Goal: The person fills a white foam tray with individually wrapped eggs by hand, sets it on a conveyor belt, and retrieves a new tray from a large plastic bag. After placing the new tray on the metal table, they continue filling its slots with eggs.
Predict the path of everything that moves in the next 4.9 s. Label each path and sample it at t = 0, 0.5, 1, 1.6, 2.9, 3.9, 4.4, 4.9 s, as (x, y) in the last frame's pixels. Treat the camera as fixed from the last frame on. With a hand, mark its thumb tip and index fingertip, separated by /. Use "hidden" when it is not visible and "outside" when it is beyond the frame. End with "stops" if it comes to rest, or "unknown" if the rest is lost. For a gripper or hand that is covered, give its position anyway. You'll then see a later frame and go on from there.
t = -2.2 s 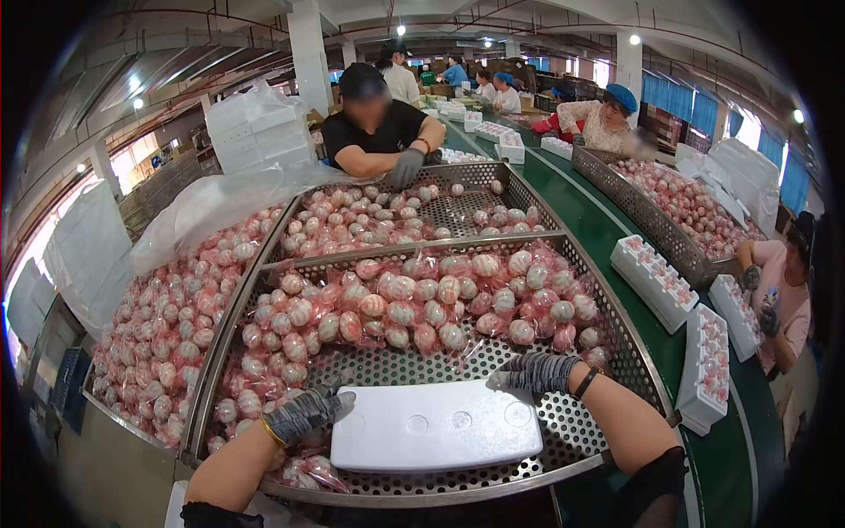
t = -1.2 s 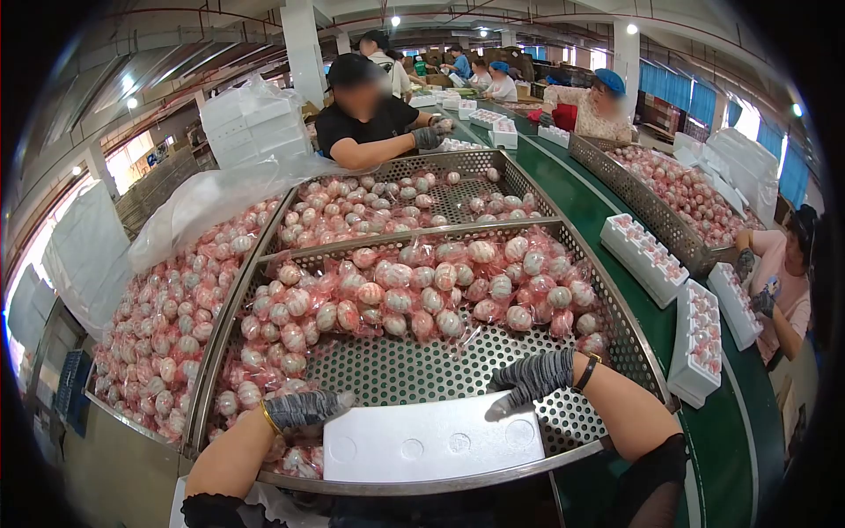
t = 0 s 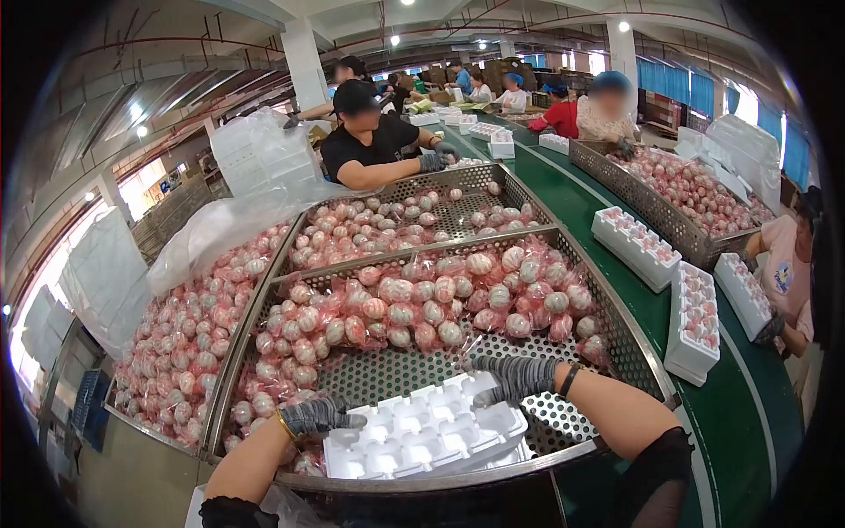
white foam egg tray: (425, 430) (451, 437) (425, 442) (420, 448) stops
left hand: (363, 420)/(369, 403) outside unknown
right hand: (476, 400)/(471, 370) (480, 416)/(487, 398) (479, 419)/(488, 396) (478, 423)/(488, 395) (479, 417)/(486, 399) stops

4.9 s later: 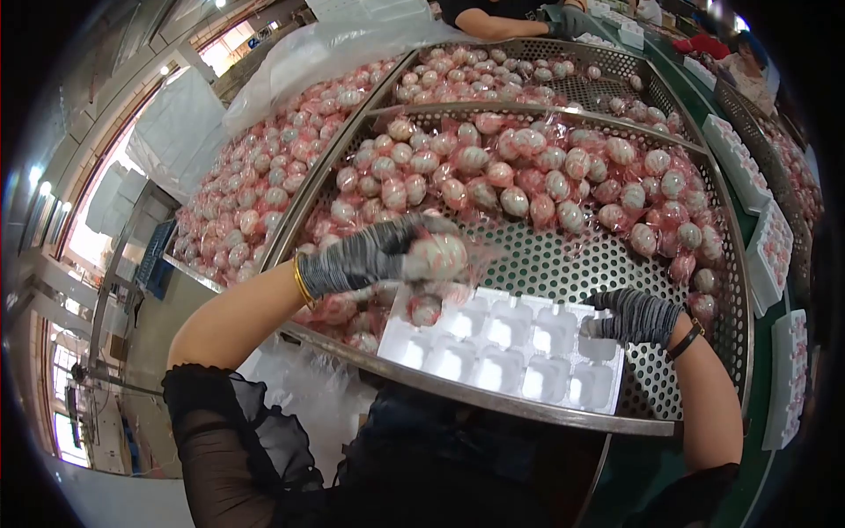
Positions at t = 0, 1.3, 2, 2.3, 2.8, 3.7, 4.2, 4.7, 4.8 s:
white foam egg tray: (503, 348) (507, 351) (502, 347) (507, 354) (508, 360) (507, 344) (509, 344) (510, 356) (513, 365)
egg in red-printed wrapper: (440, 257) (470, 316) (467, 314) (467, 314) (467, 314) (467, 314) (467, 314) hidden hidden
egg in red-printed wrapper: hidden (446, 224) (461, 232) (502, 307) (516, 320) (506, 323) (506, 323) hidden hidden
egg in red-printed wrapper: hidden hidden hidden hidden hidden hidden (486, 223) (566, 322) (565, 324)
left hand: (440, 264)/(454, 236) (467, 322)/(455, 310) (464, 231)/(461, 212) (509, 317)/(504, 283) (521, 343)/(512, 302) (524, 196)/(514, 181) (505, 217)/(496, 193) (571, 334)/(566, 295) (580, 341)/(569, 316)

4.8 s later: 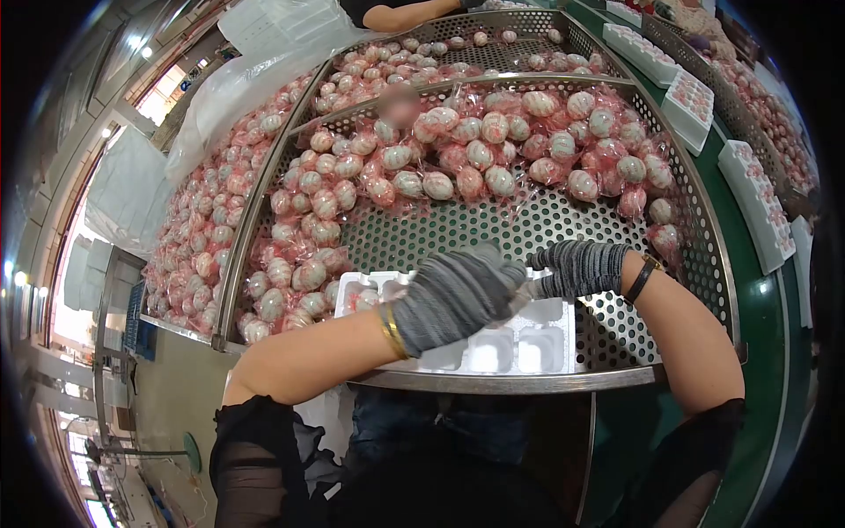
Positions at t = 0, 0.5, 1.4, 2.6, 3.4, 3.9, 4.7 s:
white foam egg tray: (465, 343) (460, 336) (471, 345) (470, 340) (471, 341) (457, 336) (470, 261)
egg in red-printed wrapper: (497, 291) (494, 306) hidden hidden hidden (512, 239) (512, 239)
egg in red-printed wrapper: hidden hidden hidden (541, 291) (545, 309) (554, 238) (554, 238)
left hand: (520, 304)/(502, 281) (485, 304)/(498, 292) (500, 315)/(506, 302) (537, 307)/(554, 268) (542, 294)/(548, 285) (520, 305)/(540, 275) (385, 244)/(385, 232)
right hand: (527, 296)/(531, 270) (523, 299)/(542, 275) (526, 295)/(532, 277) (554, 257)/(556, 249) (551, 264)/(548, 257) (546, 260)/(540, 256) (555, 211)/(565, 225)

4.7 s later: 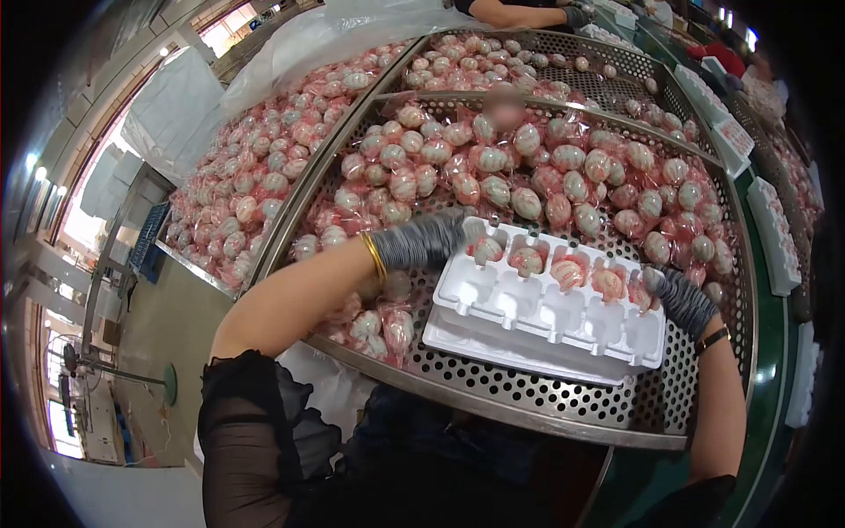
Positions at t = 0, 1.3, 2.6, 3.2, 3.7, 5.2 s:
egg in red-printed wrapper: hidden (457, 270) (468, 303) stops
left hand: (469, 249)/(467, 235) (473, 284)/(469, 239) (460, 310)/(469, 292) (400, 293)/(412, 264) (389, 321)/(387, 274) (473, 316)/(513, 321)

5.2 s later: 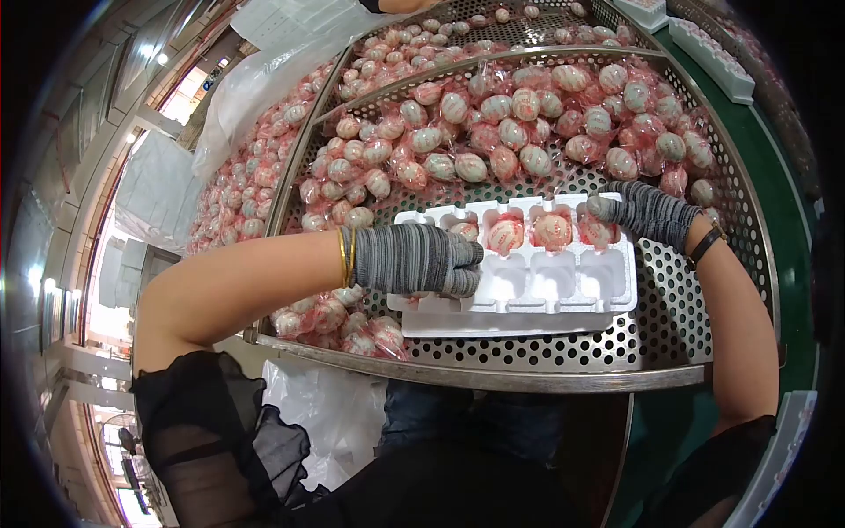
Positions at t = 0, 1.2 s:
left hand: (426, 291)/(464, 285) (471, 172)/(485, 145)
right hand: (588, 203)/(593, 213) (586, 209)/(612, 223)

